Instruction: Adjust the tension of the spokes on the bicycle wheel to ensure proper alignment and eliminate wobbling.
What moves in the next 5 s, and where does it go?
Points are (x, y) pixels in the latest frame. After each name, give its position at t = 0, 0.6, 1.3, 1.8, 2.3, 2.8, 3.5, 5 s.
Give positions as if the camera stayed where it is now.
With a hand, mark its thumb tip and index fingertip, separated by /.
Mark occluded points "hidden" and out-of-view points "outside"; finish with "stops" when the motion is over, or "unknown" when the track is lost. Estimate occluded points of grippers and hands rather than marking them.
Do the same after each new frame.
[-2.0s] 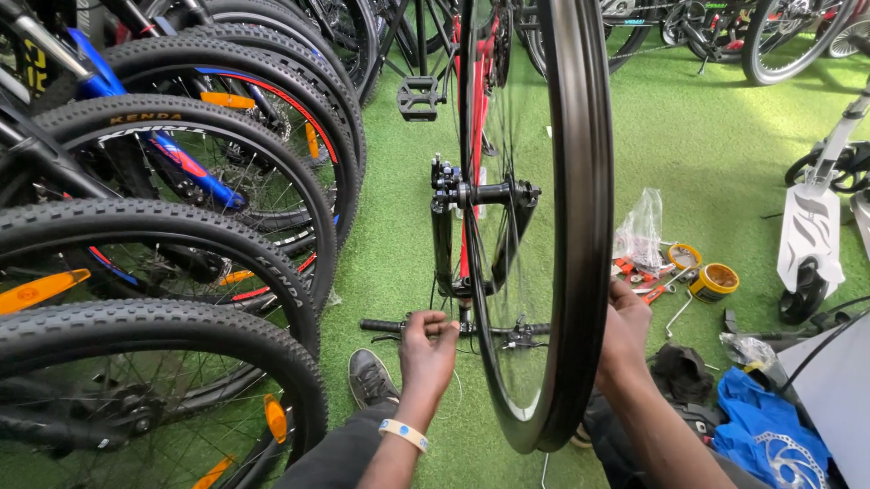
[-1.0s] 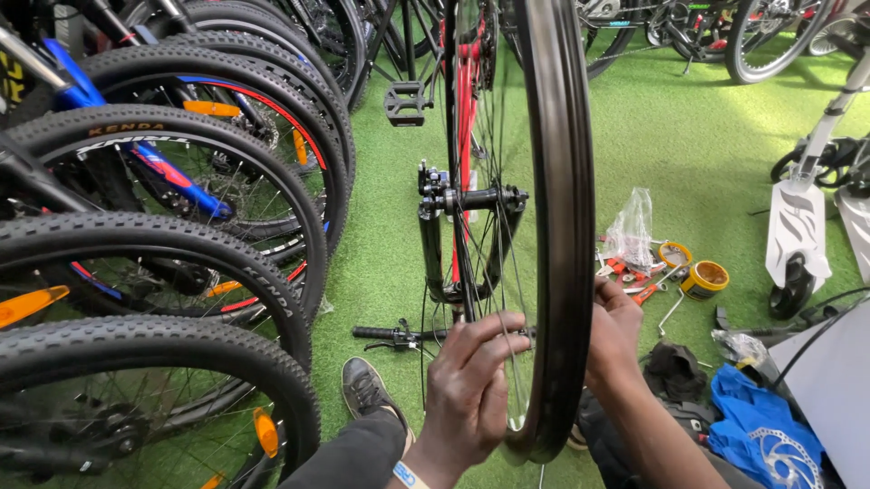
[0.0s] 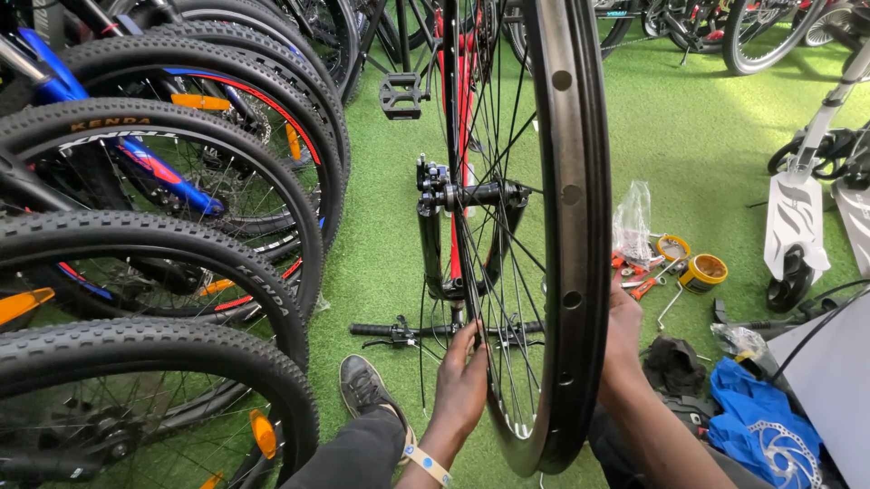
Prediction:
black spoked bicycle wheel without tire: (489, 196) (495, 195) (509, 191) (499, 192) (505, 192) (507, 194) (502, 190) (491, 190)
round silver spoke wrench: hidden (564, 290) (541, 304) (521, 312) (523, 311) (531, 310) (525, 308) (489, 347)
left hand: (485, 347)/(476, 320) (459, 322)/(456, 289) (482, 303)/(474, 258) (492, 348)/(482, 303) (473, 309)/(469, 259) (471, 306)/(469, 253) (487, 330)/(479, 287) (482, 324)/(467, 290)
right hand: (566, 298)/(565, 291) (562, 282)/(573, 276) (540, 309)/(546, 299) (530, 312)/(533, 303) (527, 313)/(533, 305) (537, 308)/(542, 300) (532, 307)/(537, 300) (485, 353)/(488, 335)

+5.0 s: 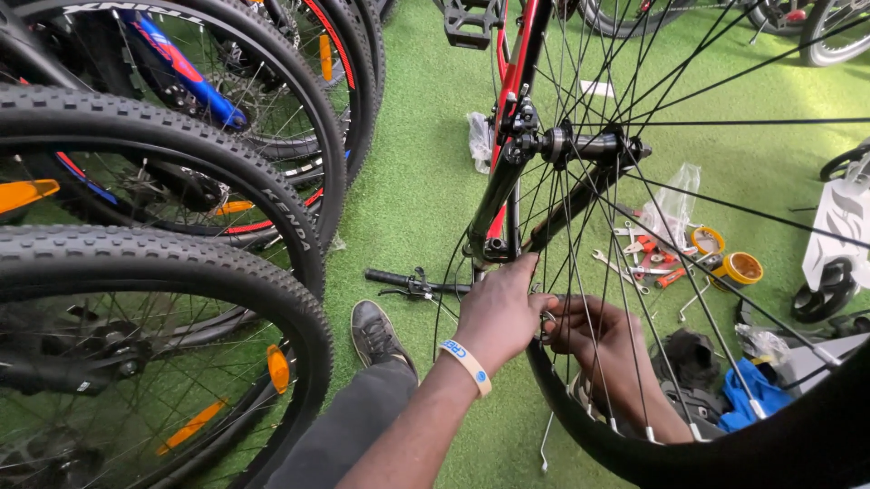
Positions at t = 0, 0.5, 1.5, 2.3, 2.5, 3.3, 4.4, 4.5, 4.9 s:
left hand: (551, 298)/(533, 257) (548, 302)/(533, 261) (535, 326)/(541, 324) (544, 324)/(541, 306) (540, 299)/(544, 257) (544, 305)/(546, 306) (530, 323)/(532, 313) (520, 320)/(524, 314) (522, 333)/(529, 312)
right hand: (544, 329)/(546, 310) (540, 341)/(546, 316) (541, 342)/(551, 327) (542, 335)/(547, 316) (545, 330)/(549, 318) (537, 321)/(544, 307) (536, 336)/(542, 315) (540, 331)/(539, 315) (539, 329)/(529, 310)

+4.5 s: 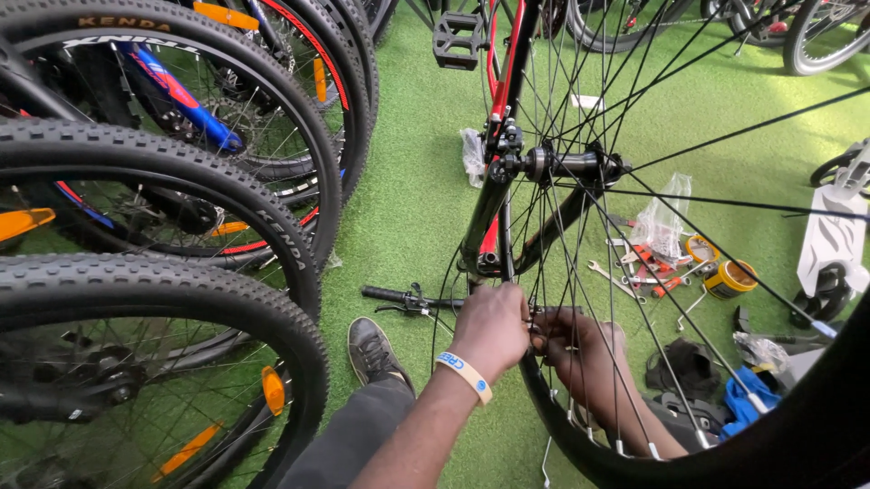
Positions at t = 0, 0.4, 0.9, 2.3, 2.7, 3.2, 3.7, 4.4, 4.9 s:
round silver spoke wrench: (533, 330) (533, 331) (545, 316) (553, 324) (549, 337) (539, 334) (528, 331) (528, 325) (535, 333)
left hand: (515, 329)/(519, 324) (517, 343)/(524, 322) (538, 277)/(533, 297) (561, 274)/(553, 286) (560, 278)/(552, 284) (560, 274)/(550, 288) (516, 317)/(526, 328) (531, 327)/(528, 315) (526, 351)/(512, 293)
right hand: (536, 340)/(534, 325) (535, 339)/(525, 320) (543, 316)/(546, 303) (556, 333)/(564, 315) (542, 342)/(544, 327) (537, 339)/(554, 340) (535, 343)/(540, 338) (529, 349)/(532, 326) (557, 347)/(528, 324)

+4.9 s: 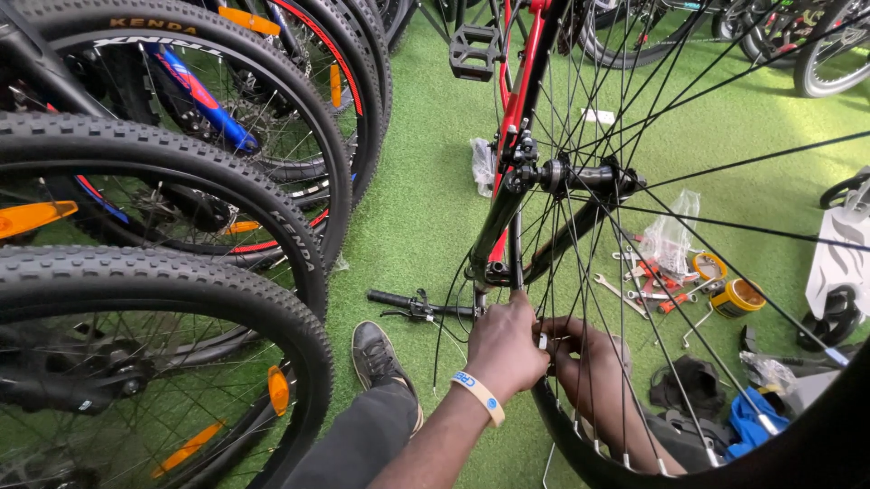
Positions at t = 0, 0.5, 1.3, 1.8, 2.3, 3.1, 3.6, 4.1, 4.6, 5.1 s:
round silver spoke wrench: (542, 341) (566, 332) (558, 358) (555, 362) (554, 360) (548, 351) (543, 351) (547, 352) hidden hidden
left hand: (535, 358)/(521, 301) (553, 298)/(549, 315) (552, 341)/(547, 327) (544, 338)/(545, 333) (545, 335)/(544, 340) (541, 344)/(544, 346) (544, 364)/(540, 332) (550, 348)/(534, 334) (550, 354)/(532, 327) (554, 362)/(536, 348)
right hand: (564, 356)/(536, 332) (571, 336)/(564, 321) (550, 360)/(552, 342) (556, 360)/(542, 346) (558, 388)/(542, 356) (552, 363)/(546, 355) (557, 349)/(548, 342) (549, 367)/(543, 353) (545, 355)/(541, 343) (552, 364)/(539, 351)

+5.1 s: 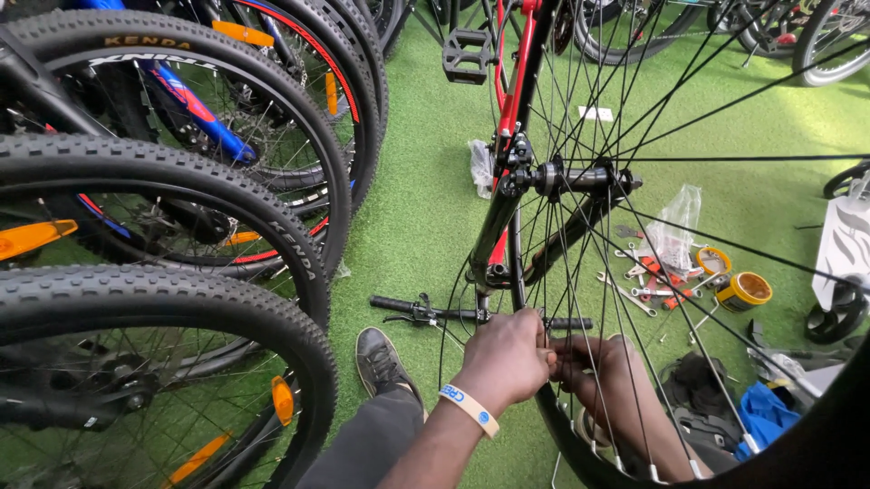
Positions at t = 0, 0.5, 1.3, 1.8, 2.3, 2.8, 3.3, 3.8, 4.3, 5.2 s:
round silver spoke wrench: hidden hidden (565, 371) (585, 352) (572, 338) (586, 331) (587, 330) (579, 329) (565, 343) (557, 360)
left hand: (554, 365)/(536, 351) (553, 358)/(534, 332) (566, 298)/(552, 295) (567, 305)/(550, 294) (557, 303)/(544, 287) (550, 313)/(530, 288) (567, 332)/(549, 303) (560, 332)/(529, 278) (552, 331)/(547, 298) (546, 327)/(543, 290)
right hand: (553, 367)/(539, 353) (548, 362)/(542, 353) (573, 366)/(554, 359) (584, 349)/(587, 338) (584, 338)/(572, 324) (597, 332)/(592, 326) (601, 328)/(595, 320) (592, 326)/(584, 316) (570, 342)/(571, 334) (557, 364)/(555, 349)

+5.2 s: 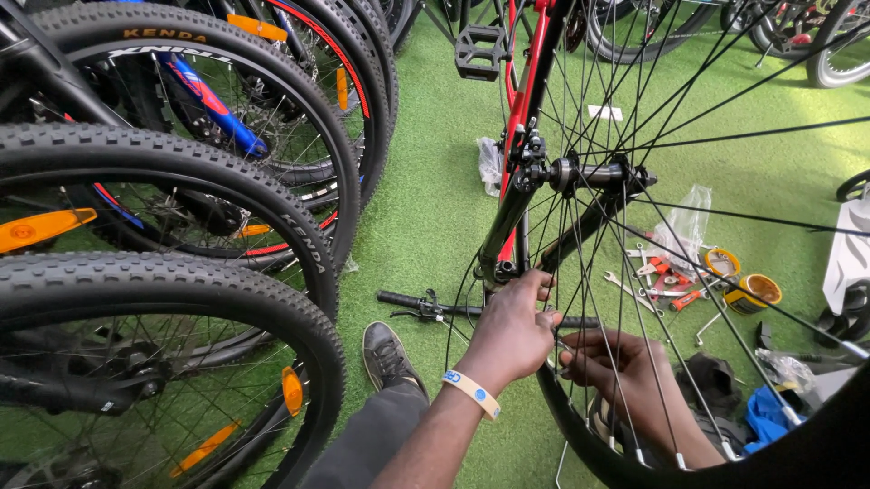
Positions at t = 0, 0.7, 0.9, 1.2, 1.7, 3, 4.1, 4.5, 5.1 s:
round silver spoke wrench: (564, 356) (565, 350) (566, 352) (562, 350) (564, 357) (679, 321) (721, 330) (709, 330) (707, 326)
left hand: (555, 322)/(552, 285) (556, 318)/(550, 281) (556, 318)/(550, 282) (557, 318)/(551, 282) (558, 320)/(552, 284) (553, 319)/(551, 272) (555, 296)/(558, 261) stops
right hand: (565, 360)/(563, 345) (580, 346)/(579, 338) (580, 348)/(576, 338) (573, 348)/(557, 340) (562, 366)/(546, 337) (673, 321)/(682, 297) (705, 323)/(708, 306) (699, 322)/(699, 305) (697, 320)/(702, 299)

